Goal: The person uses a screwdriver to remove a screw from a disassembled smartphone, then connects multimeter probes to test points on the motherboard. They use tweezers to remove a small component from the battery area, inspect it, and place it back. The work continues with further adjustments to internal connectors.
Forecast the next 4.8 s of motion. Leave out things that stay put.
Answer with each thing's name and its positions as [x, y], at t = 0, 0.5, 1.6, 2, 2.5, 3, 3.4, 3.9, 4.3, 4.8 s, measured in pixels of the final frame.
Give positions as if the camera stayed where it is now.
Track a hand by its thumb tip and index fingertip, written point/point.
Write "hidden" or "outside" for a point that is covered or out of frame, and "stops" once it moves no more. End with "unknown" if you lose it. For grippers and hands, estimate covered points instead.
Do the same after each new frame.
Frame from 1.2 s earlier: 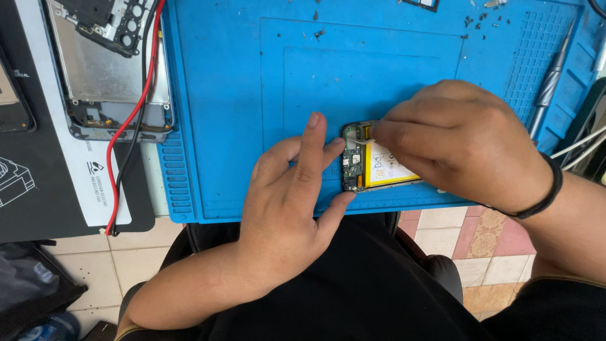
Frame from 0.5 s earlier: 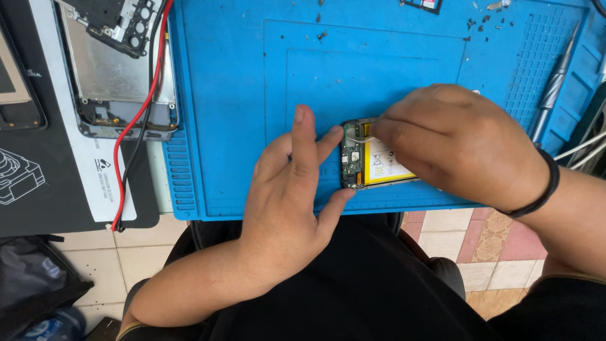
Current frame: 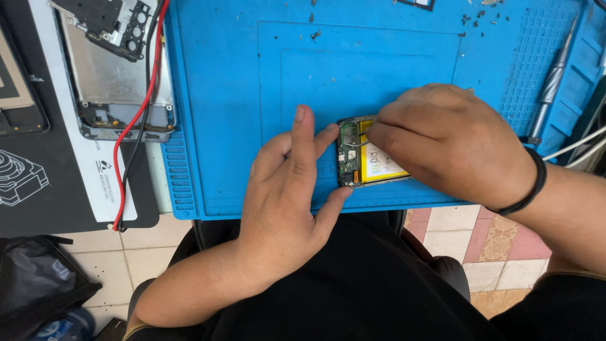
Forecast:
curved metal tweezers: [363, 143] [363, 141] [378, 128] [376, 111] [375, 116] [377, 129] [383, 120] [393, 112] [392, 109] [388, 154]
small green charging-port circuit board: [348, 153] [348, 153] [349, 155] [348, 156] [349, 156] [348, 156] [351, 158] [352, 160] [351, 159] [353, 170]
left hand: [346, 187]/[300, 111] [346, 190]/[328, 105] [347, 188]/[302, 102] [344, 187]/[303, 101] [344, 189]/[309, 100] [346, 189]/[298, 97] [346, 188]/[307, 101] [345, 191]/[324, 108] [349, 194]/[343, 128] [347, 193]/[329, 107]
right hand: [383, 147]/[376, 132] [376, 148]/[380, 139] [346, 141]/[361, 125] [351, 137]/[357, 120] [350, 135]/[356, 125] [352, 141]/[353, 128] [355, 145]/[346, 132] [364, 145]/[355, 140] [360, 144]/[351, 136] [367, 177]/[356, 164]

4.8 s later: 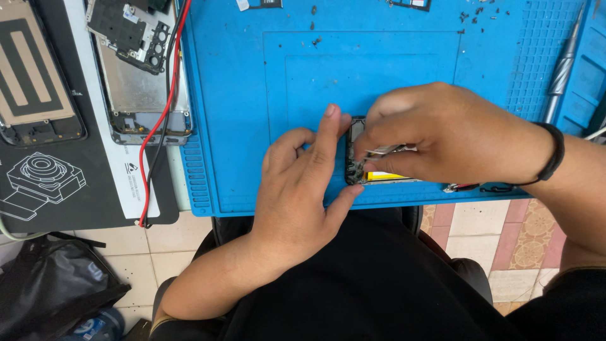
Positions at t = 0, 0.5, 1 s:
curved metal tweezers: [394, 150] [400, 144] [515, 177]
small green charging-port circuit board: [359, 165] [389, 145] [439, 162]
left hand: [356, 189]/[332, 105] [357, 190]/[336, 108] [394, 194]/[400, 142]
right hand: [374, 173]/[363, 160] [377, 162]/[369, 147] [438, 183]/[448, 142]

